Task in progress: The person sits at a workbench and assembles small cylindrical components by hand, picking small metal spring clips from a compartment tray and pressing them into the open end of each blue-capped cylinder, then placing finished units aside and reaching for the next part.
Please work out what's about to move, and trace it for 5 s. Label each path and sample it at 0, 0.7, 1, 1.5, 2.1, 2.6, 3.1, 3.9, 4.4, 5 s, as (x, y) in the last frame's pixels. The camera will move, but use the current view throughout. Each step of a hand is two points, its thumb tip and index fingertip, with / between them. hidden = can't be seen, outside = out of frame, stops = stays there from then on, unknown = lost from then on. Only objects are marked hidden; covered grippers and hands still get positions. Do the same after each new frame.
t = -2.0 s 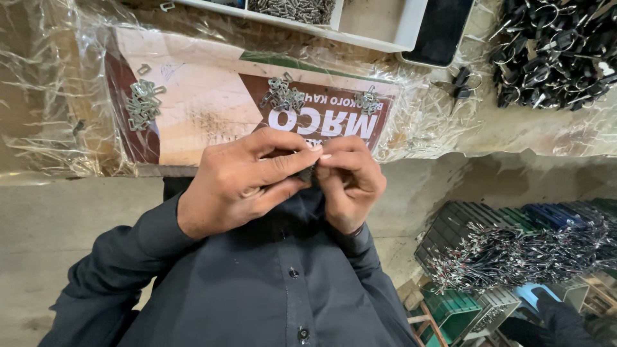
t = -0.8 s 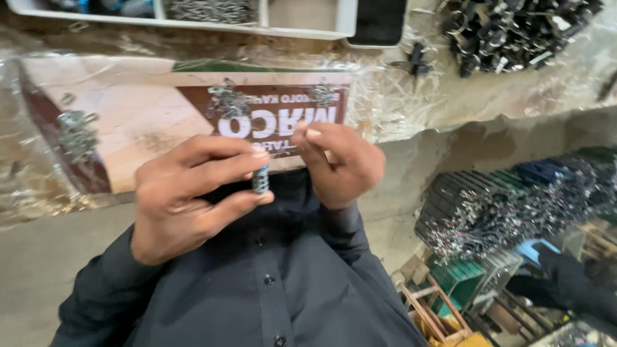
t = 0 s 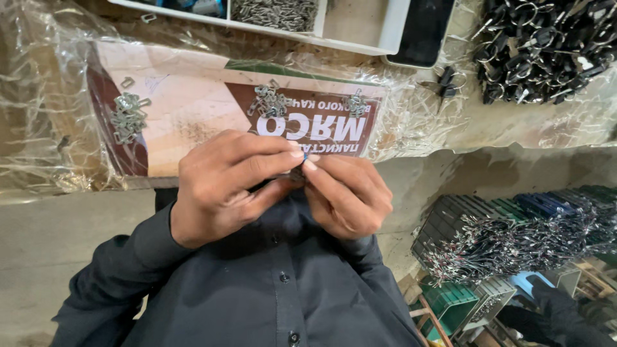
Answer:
blue-capped metal lock cylinder: (301, 167) (299, 170) (300, 166) (310, 172) (310, 169) (319, 181) outside (293, 160) (299, 164) (311, 165)
left hand: (288, 180)/(292, 156) (297, 182)/(289, 150) (297, 179)/(294, 149) (305, 188)/(305, 155) (300, 181)/(305, 157) (312, 189)/(312, 164) (32, 166)/outside (292, 176)/(283, 146) (295, 174)/(291, 143) (310, 180)/(308, 145)
right hand: (309, 172)/(313, 166) (296, 157)/(343, 111) (296, 185)/(302, 177) (322, 185)/(331, 166) (313, 172)/(324, 171) (326, 190)/(327, 170) (156, 160)/(151, 89) (321, 177)/(327, 176) (302, 166)/(315, 162) (324, 153)/(344, 133)

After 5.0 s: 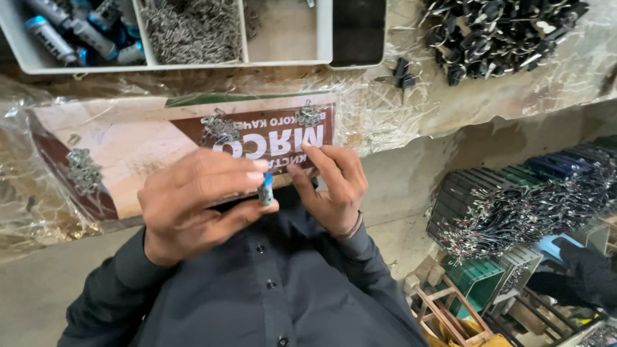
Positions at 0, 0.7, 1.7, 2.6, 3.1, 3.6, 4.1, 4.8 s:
blue-capped metal lock cylinder: (266, 189) (251, 187) (267, 190) (278, 185) (273, 194) (216, 189) (260, 200) (265, 201)
left hand: (270, 202)/(256, 172) (256, 203)/(233, 174) (272, 204)/(257, 177) (273, 196)/(269, 173) (269, 209)/(260, 187) (226, 200)/(196, 174) (264, 211)/(248, 189) (260, 212)/(248, 196)
right hand: (294, 166)/(307, 144) (267, 181)/(306, 129) (286, 189)/(296, 187) (286, 180)/(288, 186) (284, 199)/(284, 174) (253, 190)/(266, 145) (301, 168)/(321, 146) (280, 200)/(281, 195)

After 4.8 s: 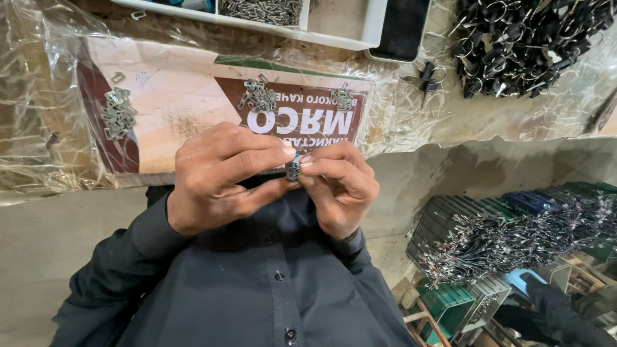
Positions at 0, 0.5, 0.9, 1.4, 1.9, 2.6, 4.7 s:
blue-capped metal lock cylinder: (293, 168) (303, 163) (287, 149) (301, 135) (299, 138) (258, 121) hidden
black-headed keys on a ring: (427, 79) (427, 79) (427, 79) (383, 142) (345, 138) (278, 131) hidden
left hand: (287, 178)/(284, 154) (291, 173)/(307, 149) (280, 151)/(295, 132) (293, 135)/(305, 117) (287, 139)/(300, 119) (257, 128)/(253, 108) (209, 110)/(194, 78)
right hand: (303, 173)/(307, 166) (305, 169)/(315, 151) (409, 101)/(434, 84) (378, 139)/(382, 130) (306, 160)/(312, 140) (277, 119)/(282, 105) outside

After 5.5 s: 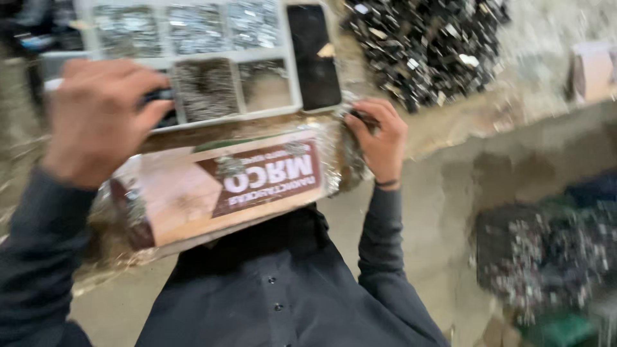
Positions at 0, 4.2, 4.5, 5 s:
black-headed keys on a ring: (362, 119) (356, 108) stops
blue-capped metal lock cylinder: hidden (159, 137) (196, 135) (161, 75)
left hand: (166, 107)/(158, 89) (177, 152)/(152, 139) (207, 152)/(185, 134) (181, 98)/(154, 53)
right hand: (350, 119)/(357, 106) (371, 130)/(402, 95) (248, 153)/(248, 133) (209, 94)/(211, 65)

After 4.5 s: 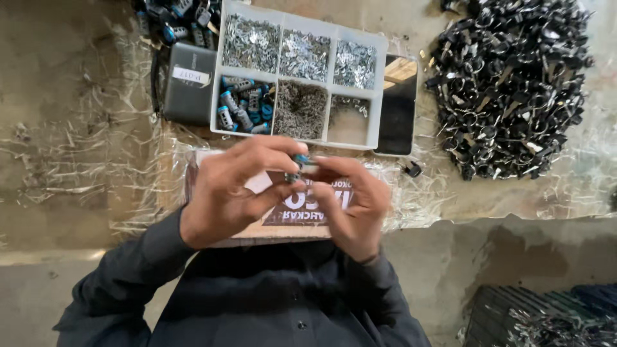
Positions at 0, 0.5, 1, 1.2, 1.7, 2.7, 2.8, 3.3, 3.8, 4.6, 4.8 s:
blue-capped metal lock cylinder: (296, 168) (282, 108) (291, 94) (292, 93) (293, 101) (294, 104) (293, 104) (286, 92) stops
left hand: (298, 185)/(289, 166) (288, 129)/(288, 91) (288, 112)/(287, 75) (290, 110)/(287, 76) (292, 113)/(285, 81) (289, 115)/(284, 82) (288, 115)/(285, 84) (286, 110)/(280, 73) (287, 111)/(278, 74) (288, 112)/(278, 75) (290, 116)/(279, 77)
right hand: (322, 189)/(328, 171) (312, 131)/(322, 107) (315, 85)/(318, 72) (311, 90)/(317, 82) (306, 95)/(306, 99) (307, 99)/(308, 105) (305, 100)/(308, 104) (308, 94)/(315, 80) (312, 83)/(316, 80) (310, 91)/(315, 90) (307, 96)/(311, 106)

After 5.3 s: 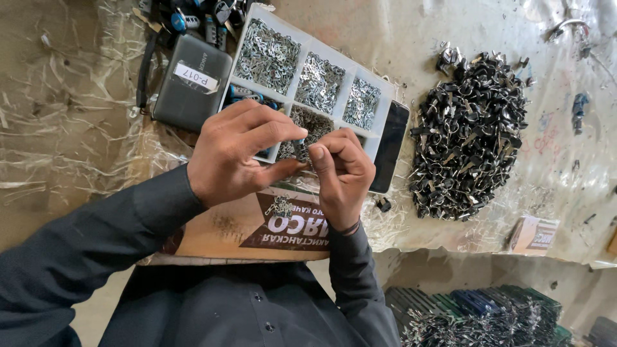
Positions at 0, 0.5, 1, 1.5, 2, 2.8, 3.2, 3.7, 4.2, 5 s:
right hand: (314, 146)/(314, 151) (315, 152)/(318, 152) (315, 151)/(314, 148) (313, 148)/(312, 151) (329, 147)/(331, 144) (337, 136)/(337, 144) (309, 140)/(314, 129) (315, 152)/(313, 146) (311, 150)/(321, 143) (308, 140)/(308, 130)

